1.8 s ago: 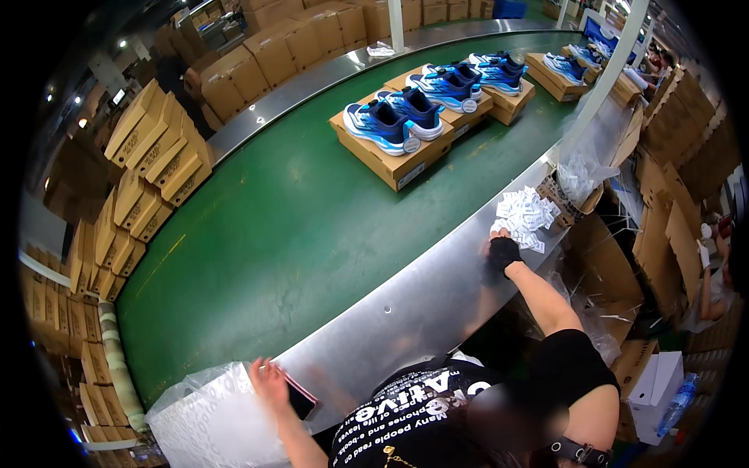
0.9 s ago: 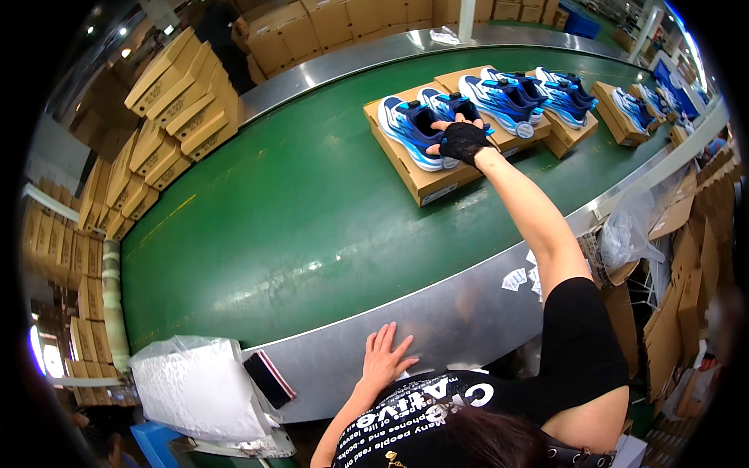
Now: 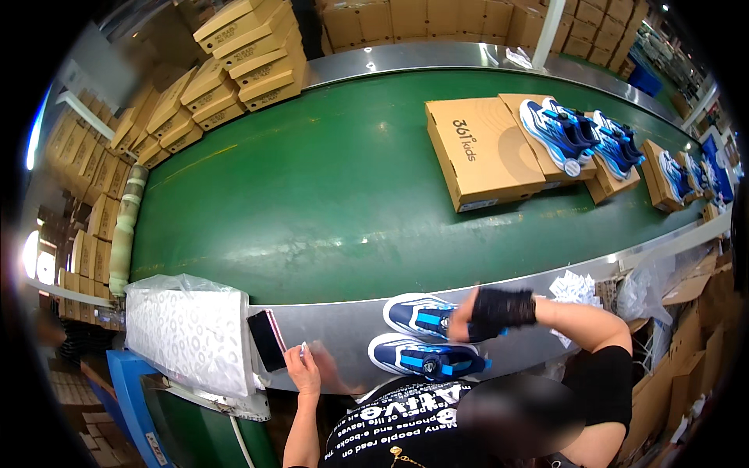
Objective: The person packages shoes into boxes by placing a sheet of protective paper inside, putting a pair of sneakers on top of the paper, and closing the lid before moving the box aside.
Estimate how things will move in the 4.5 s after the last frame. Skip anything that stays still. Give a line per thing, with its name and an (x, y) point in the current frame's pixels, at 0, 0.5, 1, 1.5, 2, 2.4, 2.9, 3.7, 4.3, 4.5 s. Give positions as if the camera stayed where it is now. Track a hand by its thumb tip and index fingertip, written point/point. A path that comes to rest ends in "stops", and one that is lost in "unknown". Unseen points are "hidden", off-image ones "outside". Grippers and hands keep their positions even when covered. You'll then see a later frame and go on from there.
brown 361° kids shoebox: (482, 152) (430, 183) (419, 215) (415, 218) (352, 253) (341, 249) (283, 260) stops
white patterned paper sheet: hidden hidden hidden hidden (184, 340) (162, 340) (263, 257) (367, 245) (414, 228) (400, 225)
small white desiccant packet: (304, 349) (356, 288) (330, 266) (327, 291) (327, 291) (327, 291) hidden hidden hidden hidden
left hand: (307, 351)/(302, 349) (358, 290)/(352, 284) (336, 269)/(332, 263) (261, 302)/(250, 294) (227, 340)/(223, 341) (176, 306)/(180, 311) (356, 255)/(337, 221) (293, 282)/(269, 257) (280, 266)/(287, 266) (261, 249)/(263, 247)
right hand: (463, 334)/(464, 324) (470, 235)/(468, 200) (556, 229)/(552, 212) (561, 239)/(564, 234) (376, 293)/(373, 272) (340, 320)/(333, 286) (461, 214)/(462, 209) (547, 186)/(568, 193) (467, 364)/(475, 356) (441, 376)/(456, 379)

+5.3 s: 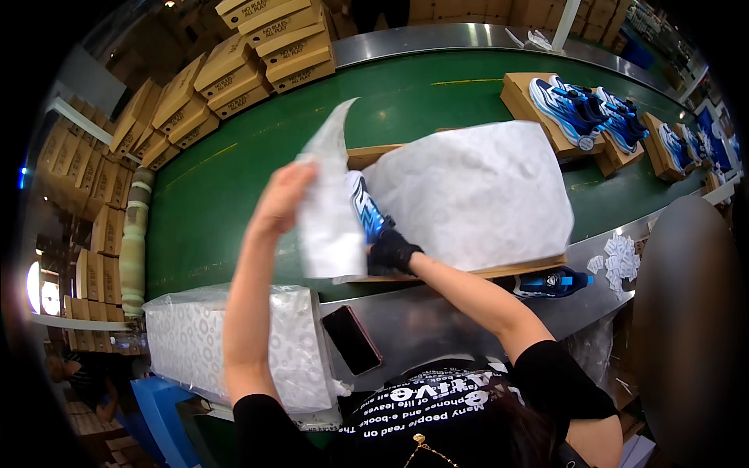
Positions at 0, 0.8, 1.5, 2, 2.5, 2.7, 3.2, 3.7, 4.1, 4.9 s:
brown 361° kids shoebox: (433, 222) (433, 222) (433, 222) (435, 208) (398, 212) (401, 214) (394, 206) (232, 327) (238, 430) hidden
blue and white sneaker: (548, 282) (539, 288) (327, 266) hidden hidden hidden hidden hidden hidden hidden
white patterned paper sheet: (439, 201) (432, 208) (411, 208) (388, 203) hidden hidden hidden hidden hidden hidden
left hand: (312, 166)/(324, 172) (393, 236)/(380, 205) (341, 302)/(309, 267) (394, 220)/(404, 210) (352, 240)/(350, 239) (355, 244)/(358, 244) (326, 223)/(355, 223) (210, 395)/(222, 367) (234, 442)/(245, 432) (503, 296)/(497, 289)
right hand: (367, 248)/(372, 235) (549, 314)/(561, 299) (465, 323)/(466, 312) (485, 265)/(479, 261) (455, 259)/(430, 244) (457, 264)/(432, 249) (473, 219)/(446, 184) (486, 280)/(478, 257) (531, 276)/(530, 262) (555, 280)/(556, 274)

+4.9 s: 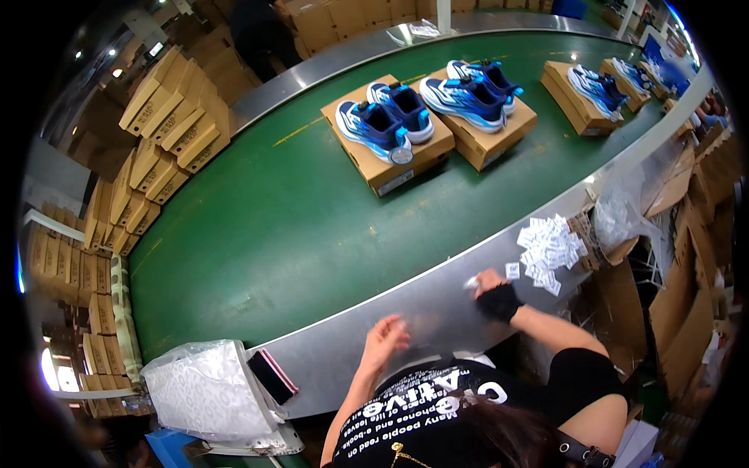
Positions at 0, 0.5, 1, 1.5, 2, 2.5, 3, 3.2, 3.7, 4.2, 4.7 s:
brown 361° kids shoebox: (390, 146) (390, 146) (390, 146) (390, 146) (351, 186) (365, 227) (328, 263) (326, 261) (300, 278) (239, 318) (239, 318)
blue and white sneaker: (373, 130) (373, 130) (348, 234) (406, 362) stops
blue and white sneaker: (401, 109) (401, 109) (373, 189) (384, 331) stops
white patterned paper sheet: hidden hidden hidden hidden hidden hidden hidden (215, 392) (205, 404) (240, 348) (348, 235)
small white desiccant packet: (472, 282) (393, 340) (312, 333) (364, 311) (348, 275) (327, 306) stops
left hand: (400, 325)/(400, 316) (388, 337)/(392, 342) (306, 339)/(311, 337) (355, 313)/(359, 317) (345, 284)/(347, 283) (302, 309)/(295, 312) (250, 380)/(248, 378) (239, 385)/(236, 389) (188, 391)/(192, 396) (289, 284)/(275, 265) (252, 295)/(231, 287)
right hand: (477, 290)/(477, 284) (390, 158)/(386, 134) (383, 229)/(393, 202) (373, 291)/(370, 275) (399, 242)/(385, 201) (481, 245)/(470, 257) (364, 307)/(357, 285) (351, 323)/(338, 299) (348, 327)/(334, 301) (333, 260)/(341, 228) (536, 188)/(558, 178)

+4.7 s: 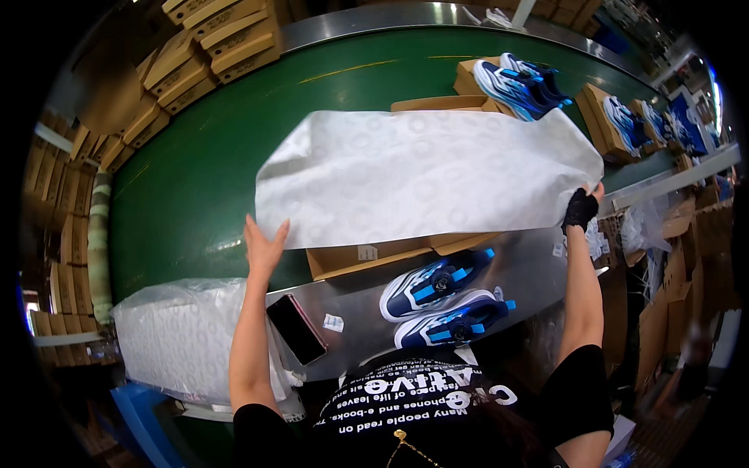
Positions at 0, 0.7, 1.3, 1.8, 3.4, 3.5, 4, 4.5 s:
brown 361° kids shoebox: (415, 234) (415, 234) (415, 234) (415, 234) (317, 190) (312, 203) (267, 219) (171, 412)
blue and white sneaker: (454, 324) (426, 331) hidden hidden hidden hidden hidden hidden
white patterned paper sheet: (427, 175) (410, 190) (395, 185) (389, 193) hidden hidden hidden hidden
small white desiccant packet: (334, 323) (334, 323) (334, 323) (334, 323) (334, 323) (334, 323) (334, 323) (354, 298)
left hand: (287, 223)/(257, 211) (273, 231)/(277, 229) (343, 231)/(334, 210) (345, 248)/(335, 227) (249, 242)/(273, 235) (280, 242)/(282, 239) (211, 250)/(244, 237) (197, 450)/(203, 425)
right hand: (584, 184)/(601, 182) (452, 324)/(463, 312) (331, 227)/(329, 214) (488, 238)/(495, 229) (398, 243)/(378, 220) (385, 244)/(360, 230) (353, 196)/(338, 152) (359, 325)/(344, 324)

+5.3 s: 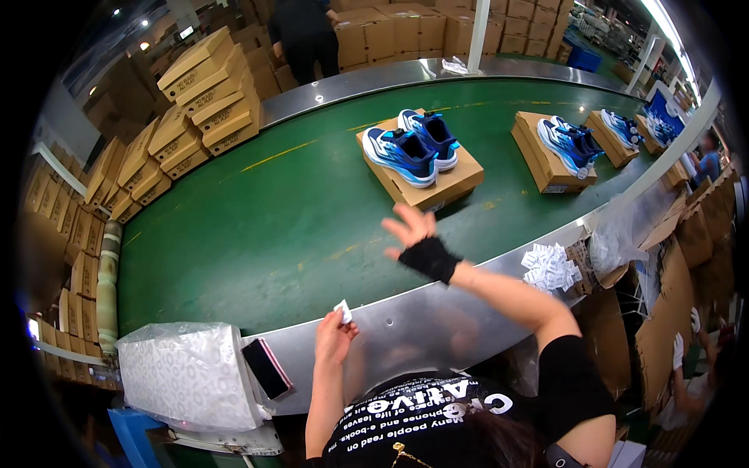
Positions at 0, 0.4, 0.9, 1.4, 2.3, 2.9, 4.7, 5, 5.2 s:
brown 361° kids shoebox: (424, 173) (424, 173) (424, 173) (418, 161) (390, 231) stops
blue and white sneaker: (399, 157) (399, 154) (381, 316) (403, 358) (403, 358) (403, 358) (403, 358) (403, 358) (394, 360)
blue and white sneaker: (429, 137) (428, 128) (382, 273) (383, 325) stops
white patterned paper sheet: hidden hidden hidden hidden hidden (187, 373) (417, 223) (417, 219) (403, 205)
small white desiccant packet: (343, 311) (318, 364) (313, 319) (361, 304) (346, 297) stops
left hand: (338, 311)/(343, 313) (314, 364)/(319, 364) (309, 322)/(313, 321) (358, 302)/(360, 312) (338, 283)/(332, 273) (232, 376)/(214, 373) (277, 277)/(263, 288) (305, 289)/(312, 293) (289, 280)/(285, 281)
right hand: (388, 253)/(386, 224) (420, 173)/(419, 154) (431, 325)/(425, 302) (404, 203)/(395, 185) (482, 274)/(476, 277) (488, 309)/(496, 299) (549, 191)/(549, 206) (474, 311)/(476, 294) (424, 356)/(429, 354)

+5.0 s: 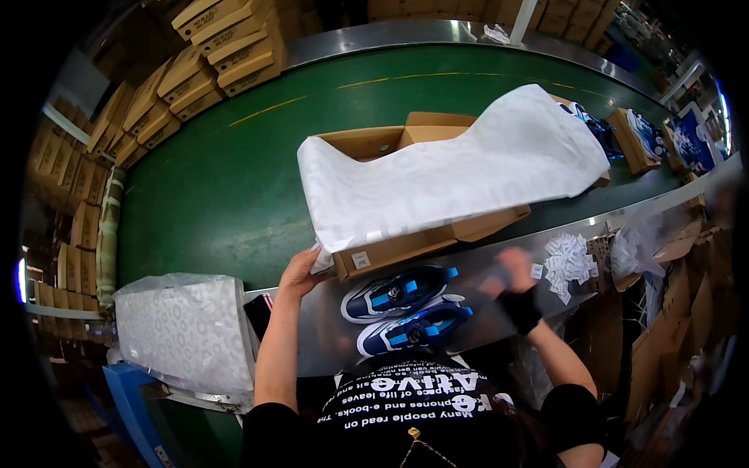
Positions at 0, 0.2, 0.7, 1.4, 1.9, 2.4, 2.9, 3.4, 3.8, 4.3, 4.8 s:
brown 361° kids shoebox: (415, 211) (415, 211) (415, 211) (415, 211) (415, 211) (415, 211) (415, 211) (415, 211) (415, 211) (318, 178) (261, 212)
blue and white sneaker: (413, 329) (406, 329) (465, 178) (329, 205) hidden hidden hidden hidden hidden hidden hidden
blue and white sneaker: (397, 294) (397, 294) (397, 294) (397, 294) (397, 294) (402, 290) (309, 292) (234, 273) (273, 195) (296, 197) hidden
white patterned paper sheet: (445, 181) (432, 165) (365, 175) (338, 177) (288, 187) (340, 191) (286, 201) (335, 180) (245, 189) (245, 189) hidden
left hand: (319, 242)/(326, 246) (302, 232)/(297, 232) (237, 245)/(230, 243) (209, 239)/(210, 239) (256, 223)/(267, 218) (331, 233)/(325, 205) (297, 319)/(286, 282) (225, 316)/(206, 285) (268, 203)/(284, 204) (249, 225)/(263, 222) (263, 238)/(270, 243)
right hand: (495, 290)/(500, 271) (439, 329)/(444, 328) (462, 161)/(447, 167) (333, 210)/(349, 201) (307, 245)/(306, 228) (424, 277)/(433, 265) (302, 299)/(297, 282) (304, 173)/(306, 163) (326, 221)/(320, 203) (373, 229)/(380, 207) (352, 241)/(322, 228)

